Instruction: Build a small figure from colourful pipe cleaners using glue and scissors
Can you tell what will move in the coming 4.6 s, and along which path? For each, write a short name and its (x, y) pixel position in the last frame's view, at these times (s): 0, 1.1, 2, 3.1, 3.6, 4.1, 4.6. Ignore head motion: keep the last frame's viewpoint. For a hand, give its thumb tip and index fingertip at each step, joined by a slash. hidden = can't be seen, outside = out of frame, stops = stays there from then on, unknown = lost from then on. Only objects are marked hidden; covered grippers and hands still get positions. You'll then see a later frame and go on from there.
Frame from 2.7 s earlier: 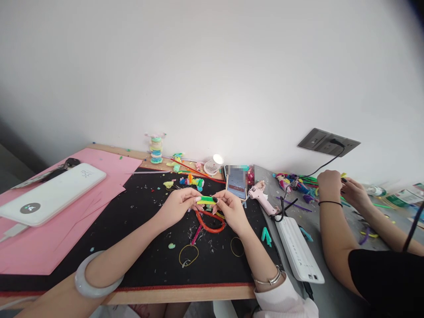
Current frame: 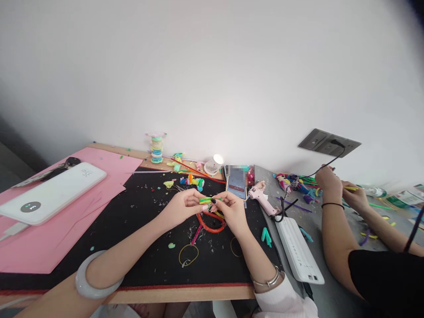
yellow and green pipe cleaner bundle: (205, 201) (207, 202) (205, 202) (206, 204) (206, 198) (205, 200) (202, 189)
left hand: (207, 206)/(206, 201) (205, 204)/(207, 207) (202, 203)/(206, 208) (203, 205)/(204, 212) (204, 205)/(206, 197) (203, 202)/(203, 202) (198, 191)/(196, 190)
right hand: (214, 200)/(214, 199) (211, 204)/(212, 204) (208, 203)/(209, 205) (207, 205)/(207, 207) (213, 201)/(214, 201) (212, 202)/(213, 203) (218, 205)/(217, 189)

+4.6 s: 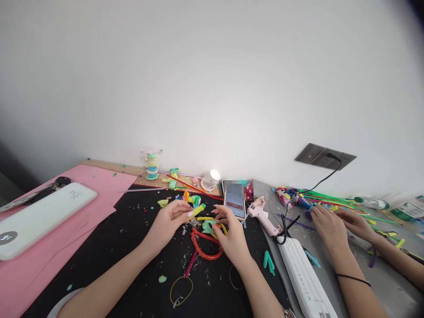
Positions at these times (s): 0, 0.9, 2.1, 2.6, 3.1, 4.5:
yellow and green pipe cleaner bundle: (197, 210) (177, 198) (181, 200) (178, 198) (182, 199) (188, 208)
scissors with red and yellow handles: (201, 235) (201, 235) (200, 232) (209, 225) (215, 223) (208, 234)
mint green pipe cleaner piece: (208, 227) (211, 229) (208, 207) stops
left hand: (193, 213)/(190, 211) (180, 201)/(180, 198) (184, 203)/(184, 205) (180, 201)/(180, 209) (181, 202)/(184, 206) (188, 207)/(185, 222)
right hand: (215, 227)/(214, 209) (214, 231)/(210, 225) (210, 241)/(208, 230) (221, 235)/(218, 226) (216, 233)/(220, 230) (211, 240)/(217, 246)

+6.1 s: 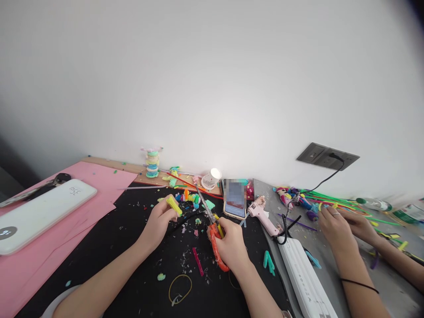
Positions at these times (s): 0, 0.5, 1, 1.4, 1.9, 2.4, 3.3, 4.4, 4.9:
yellow and green pipe cleaner bundle: (174, 206) (186, 206) (182, 208) (182, 210) stops
scissors with red and yellow handles: (213, 224) (213, 224) (213, 225) (212, 224) (211, 223) (209, 230) (210, 233) (209, 230) (209, 229)
left hand: (177, 212)/(177, 212) (187, 215)/(189, 207) (185, 209)/(191, 208) (190, 207)/(191, 211) (187, 205)/(190, 205) (187, 205)/(187, 213) stops
right hand: (216, 232)/(223, 237) (216, 232)/(223, 236) (216, 232)/(224, 236) (215, 232)/(223, 236) (210, 232)/(221, 235) (207, 239)/(218, 238) (216, 240)/(223, 243) (205, 241)/(218, 237) (204, 242)/(219, 238)

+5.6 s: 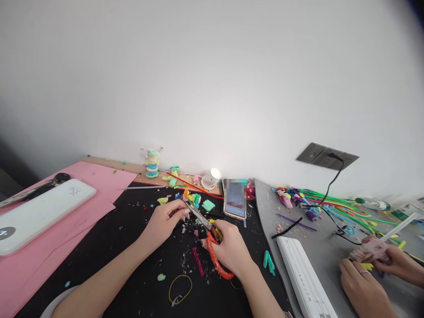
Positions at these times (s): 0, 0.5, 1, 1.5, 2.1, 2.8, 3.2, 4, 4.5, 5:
yellow and green pipe cleaner bundle: (185, 210) (186, 211) (185, 208) (176, 202) (179, 202) (186, 199) (184, 201) (193, 218) (197, 221) (198, 213)
scissors with red and yellow handles: (209, 231) (211, 232) (217, 223) (205, 217) (187, 239) stops
orange pipe cleaner piece: hidden hidden hidden hidden hidden (212, 230) (218, 218) hidden hidden hidden
left hand: (188, 209)/(186, 217) (190, 211)/(188, 220) (188, 206)/(188, 208) (180, 198)/(178, 195) (180, 197)/(177, 200) (181, 200)/(181, 198) (181, 199)/(178, 209) (192, 209)/(186, 223) (194, 219)/(194, 223) (192, 214)/(194, 214)
right hand: (206, 241)/(219, 240) (217, 240)/(220, 243) (218, 229)/(223, 236) (213, 229)/(211, 214) (201, 233)/(197, 225) (219, 234)/(210, 227) (225, 220)/(218, 214) (196, 223)/(193, 218) (201, 219)/(200, 222) (206, 216)/(206, 210)

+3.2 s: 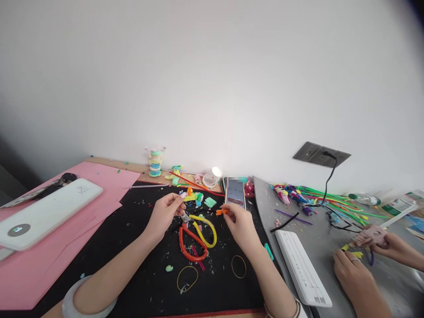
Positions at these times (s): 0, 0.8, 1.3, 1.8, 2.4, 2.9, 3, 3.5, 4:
yellow and green pipe cleaner bundle: (189, 198) (197, 213) (201, 216) (202, 209) (200, 206) (199, 205) stops
left hand: (187, 195)/(183, 205) (196, 205)/(191, 218) (199, 214)/(199, 218) (197, 210)/(198, 209) (194, 206)/(195, 206) stops
right hand: (228, 215)/(221, 210) (200, 218)/(197, 213) (205, 214)/(204, 217) (209, 212)/(210, 206) (247, 202)/(244, 200) (246, 201)/(242, 201) (245, 201)/(241, 200) (247, 194)/(245, 193) (253, 210)/(252, 210)

